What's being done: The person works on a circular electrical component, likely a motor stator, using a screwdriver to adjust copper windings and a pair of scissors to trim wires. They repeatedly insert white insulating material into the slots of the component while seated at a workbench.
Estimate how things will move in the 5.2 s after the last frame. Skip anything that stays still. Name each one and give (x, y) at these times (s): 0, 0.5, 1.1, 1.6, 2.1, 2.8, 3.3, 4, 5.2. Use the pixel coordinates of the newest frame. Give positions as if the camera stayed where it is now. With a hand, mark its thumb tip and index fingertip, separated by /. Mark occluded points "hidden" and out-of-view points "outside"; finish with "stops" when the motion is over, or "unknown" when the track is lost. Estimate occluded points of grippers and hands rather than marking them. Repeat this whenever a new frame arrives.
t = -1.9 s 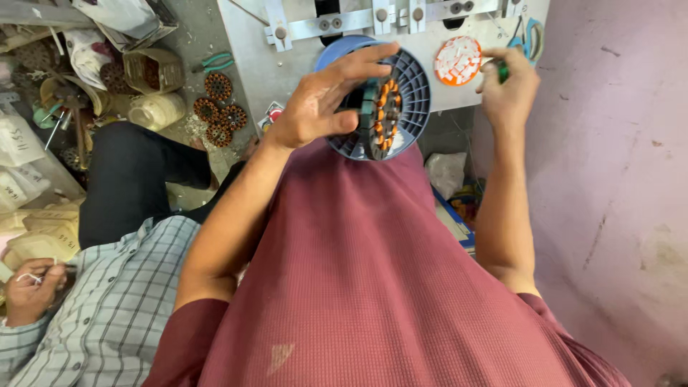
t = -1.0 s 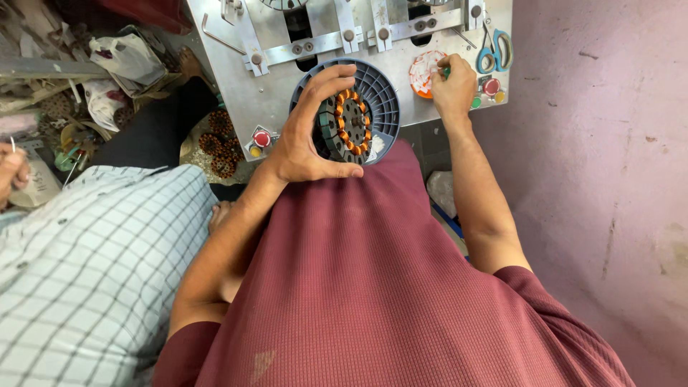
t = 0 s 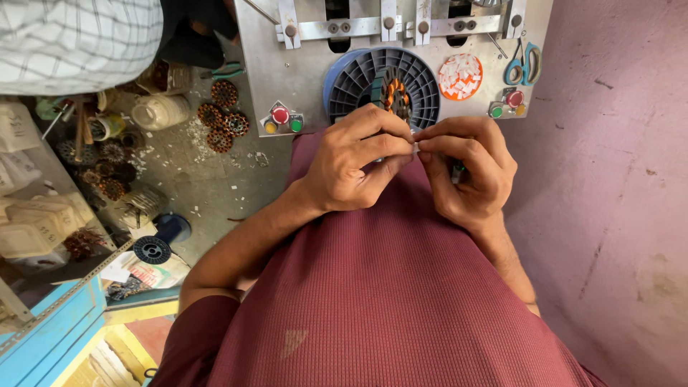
copper-wound motor stator: (392, 97) (387, 108) (390, 116) (389, 114) (391, 114) (386, 112) (380, 109) (398, 114) (414, 120)
blue plastic spool: (382, 95) (382, 95) (373, 95) (371, 97) (372, 99) (362, 103) (361, 98) (390, 106) (397, 108)
green-handled screwdriver: (458, 172) (448, 149) (432, 153) (423, 144) (445, 108) (447, 101) (508, 101) (436, 170) (492, 152)
small white insulation piece: (415, 146) (411, 128) (404, 122) (401, 118) (401, 117) hidden hidden hidden hidden
left hand: (409, 154)/(409, 149) (372, 128)/(374, 96) (396, 128)/(403, 99) (394, 119)/(406, 93) (394, 121)/(407, 83) (392, 120)/(402, 77) (409, 156)/(389, 75) (405, 124)/(408, 94) (413, 128)/(431, 92)
right hand: (422, 142)/(431, 140) (420, 131)/(427, 124) (412, 124)/(414, 124) (409, 122)/(406, 121) (405, 117)/(408, 100) (410, 111)/(426, 95) (486, 95)/(561, 66) (426, 143)/(449, 183) (462, 126)/(492, 123)

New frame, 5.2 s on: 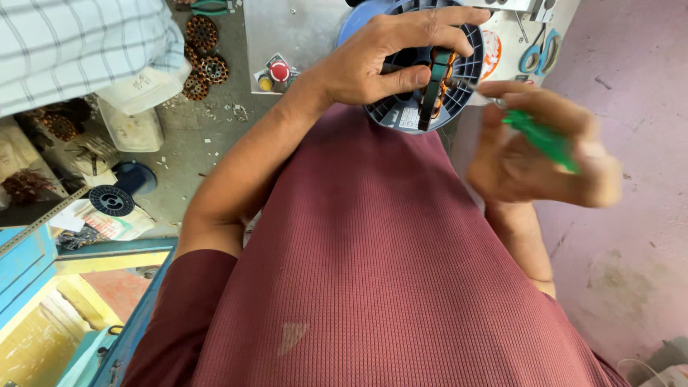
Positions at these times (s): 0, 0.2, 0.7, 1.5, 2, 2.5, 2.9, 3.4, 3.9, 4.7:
copper-wound motor stator: (437, 83) (440, 76) (451, 60) (452, 25) (452, 25) (443, 54) (439, 62) (434, 64) (434, 64) (436, 50)
blue plastic spool: (418, 67) (419, 58) (438, 39) (425, 30) (425, 30) (427, 47) (421, 50) (410, 47) (400, 46) (396, 31)
green-handled screwdriver: (527, 129) (574, 67) (489, 42) (517, 133) (492, 126) (491, 101) (482, 107) (478, 91) (499, 73) (531, 47)
small white insulation piece: hidden hidden hidden (477, 95) (467, 77) (458, 61) (451, 66) (442, 68) (445, 70) hidden
left hand: (432, 93)/(457, 51) (430, 130)/(466, 35) (443, 113)/(473, 7) (474, 102)/(483, 84) (449, 105)/(460, 99) (427, 61)/(463, 15) (434, 81)/(456, 35) (432, 69)/(457, 33) (426, 76)/(454, 31) (424, 123)/(472, 5)
right hand: (491, 95)/(539, 94) (554, 54)/(573, 34) (477, 42)/(484, 38) (488, 88)/(503, 92) (466, 96)/(481, 94) (464, 69)/(477, 65) (454, 70)/(465, 69) (452, 70)/(453, 72) (451, 71)/(460, 56) (512, 46)/outside

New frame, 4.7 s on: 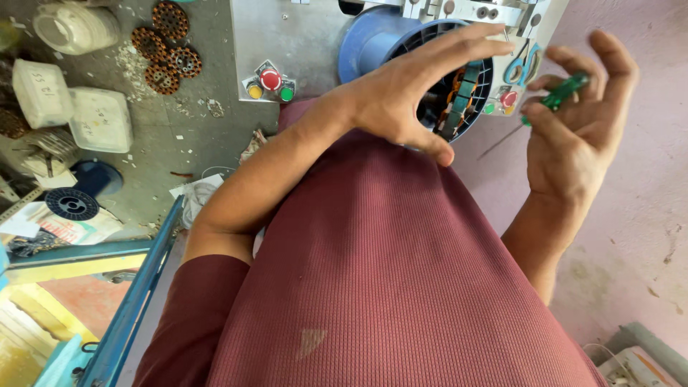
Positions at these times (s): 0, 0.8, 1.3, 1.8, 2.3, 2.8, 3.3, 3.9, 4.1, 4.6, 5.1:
copper-wound motor stator: (462, 97) (470, 106) (468, 114) (464, 118) (470, 116) (488, 106) (481, 110) (489, 97) (489, 97) (489, 97) (474, 116)
blue plastic spool: (425, 75) (455, 88) (455, 91) (450, 91) (456, 94) (474, 95) (465, 96) (463, 94) stops
green-handled screwdriver: (550, 101) (525, 174) (536, 145) (568, 107) (517, 180) (485, 76) (483, 74) (545, 166) (548, 172) (519, 158) (523, 173)
small white insulation piece: hidden hidden hidden hidden hidden hidden hidden (517, 133) (508, 135) (492, 137) (489, 132)
left hand: (443, 159)/(500, 60) (445, 116)/(488, 80) (445, 126)/(485, 88) (454, 120)/(481, 95) (456, 117)/(485, 94) (470, 83)/(493, 42) (463, 79)/(486, 43) (506, 140)/(519, 121) (503, 137)/(510, 129) (490, 142)/(499, 136) (455, 121)/(498, 90)
right hand: (534, 99)/(596, 45) (495, 147)/(571, 194) (506, 132)/(578, 154) (514, 108)/(618, 93) (522, 146)/(566, 170) (476, 70)/(483, 65) (474, 68)/(482, 66) (521, 127)/(537, 130) (508, 127)/(530, 129) (495, 129)/(507, 133) (489, 139)/(505, 141)

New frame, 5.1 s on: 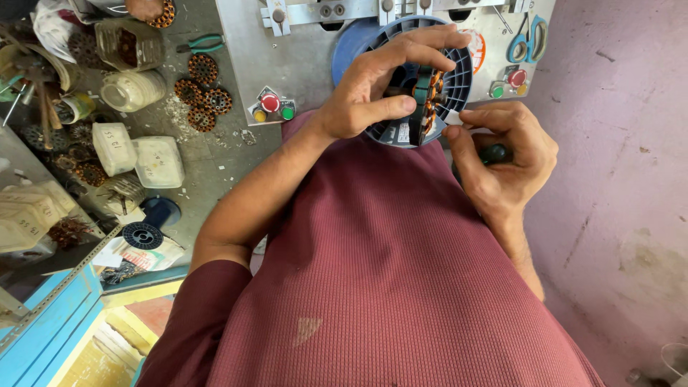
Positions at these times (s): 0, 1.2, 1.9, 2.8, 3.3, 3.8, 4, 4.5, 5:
copper-wound motor stator: (426, 102) (434, 103) (429, 110) (429, 94) (439, 90) (435, 98) (433, 99) (433, 102) (441, 92)
blue plastic spool: (409, 80) (409, 82) (398, 87) (414, 75) (429, 82) (423, 84) (420, 86) (415, 86) (423, 85)
green-handled screwdriver: (493, 154) (467, 143) (495, 106) (521, 128) (499, 152) (484, 120) (496, 94) (532, 63) (607, 81)
small white insulation piece: (453, 117) (440, 110) hidden hidden hidden hidden hidden hidden hidden
left hand: (410, 110)/(442, 74) (430, 112)/(447, 87) (423, 120)/(445, 88) (439, 142)/(440, 64) (427, 103)/(434, 44) (427, 104)/(442, 66) (427, 106)/(443, 67) (430, 105)/(447, 76) (422, 89)/(435, 43)
right hand: (455, 124)/(469, 124) (447, 115)/(449, 114) (438, 110)/(452, 96) (485, 121)/(587, 118) (473, 124)/(553, 163) (457, 110)/(511, 113) (465, 96)/(537, 76) (490, 77)/(601, 16) (571, 62)/(631, 38)

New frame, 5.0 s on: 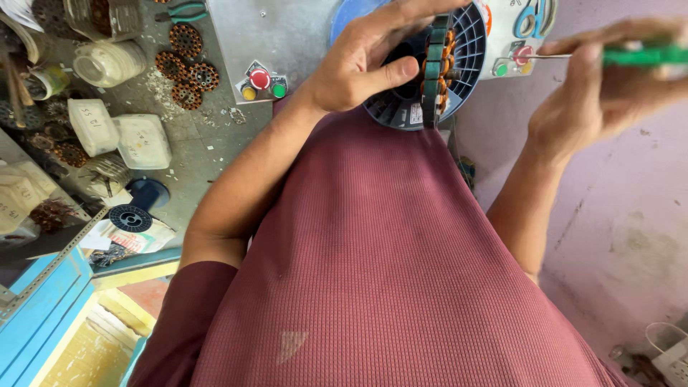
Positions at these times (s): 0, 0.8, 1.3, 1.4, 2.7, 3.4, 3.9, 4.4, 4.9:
copper-wound motor stator: (437, 71) (445, 46) (468, 32) (468, 32) (432, 67) (429, 66) (426, 67) (423, 71) (426, 65)
blue plastic spool: (418, 62) (437, 44) (452, 41) (452, 41) (406, 46) (398, 45) (392, 45) (369, 48) (377, 49)
green-handled screwdriver: (618, 56) (488, 22) (532, 141) (527, 149) (495, 120) (478, 110) (516, 61) (510, 55) (531, 41)
small white insulation piece: hidden hidden (492, 98) (490, 102) (451, 70) (441, 64) (441, 68) hidden hidden
left hand: (416, 67)/(432, 13) (413, 22)/outside (489, 106)/(495, 86) (490, 104)/(492, 89) (429, 75)/(443, 38) (427, 70)/(450, 32) (423, 72)/(449, 28) (425, 82)/(454, 31) (421, 86)/(452, 10)
right hand: (580, 34)/(649, 6) (478, 15)/(483, 6) (501, 93)/(511, 93) (493, 98)/(507, 99) (457, 75)/(469, 70) (450, 73)/(452, 69) (449, 67)/(454, 48) (445, 68)/(458, 50) (511, 43)/outside

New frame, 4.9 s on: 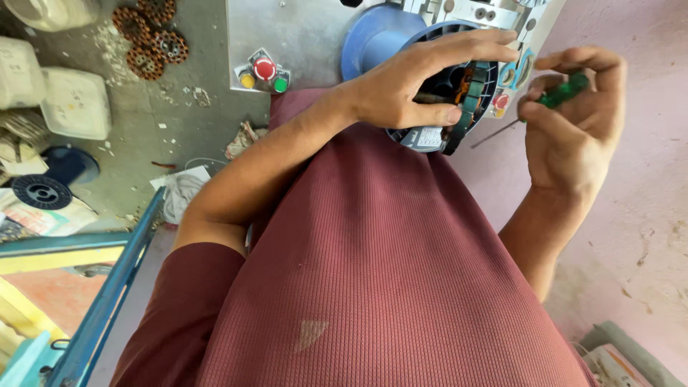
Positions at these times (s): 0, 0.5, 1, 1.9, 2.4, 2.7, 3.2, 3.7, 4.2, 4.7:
copper-wound motor stator: (468, 103) (471, 102) (465, 102) (471, 116) (482, 105) (474, 98) (489, 105) (505, 77) (505, 77) (473, 96)
blue plastic spool: (426, 80) (447, 70) (441, 82) (445, 90) (451, 86) (448, 83) (457, 87) (459, 66) (459, 66) (449, 72)
green-handled screwdriver: (548, 100) (547, 145) (492, 174) (559, 105) (547, 90) (469, 75) (508, 80) (541, 175) (525, 169) (511, 148)
small white insulation piece: hidden hidden hidden hidden hidden hidden hidden (513, 131) (494, 122) (478, 104)
left hand: (452, 119)/(501, 61) (457, 147)/(502, 66) (450, 114)/(479, 81) (459, 117)/(486, 95) (457, 88)/(496, 60) (454, 72)/(490, 49) (477, 74)/(510, 34) (505, 130)/(517, 126) (479, 123)/(484, 108) (455, 102)/(489, 73)
right hand: (532, 98)/(571, 71) (514, 126)/(612, 145) (475, 138)/(516, 191) (512, 105)/(592, 96) (540, 79)/(545, 67) (464, 71)/(470, 62) (500, 64)/(504, 60) (510, 128)/(531, 129) (500, 124)/(516, 122) (481, 108)/(495, 111)

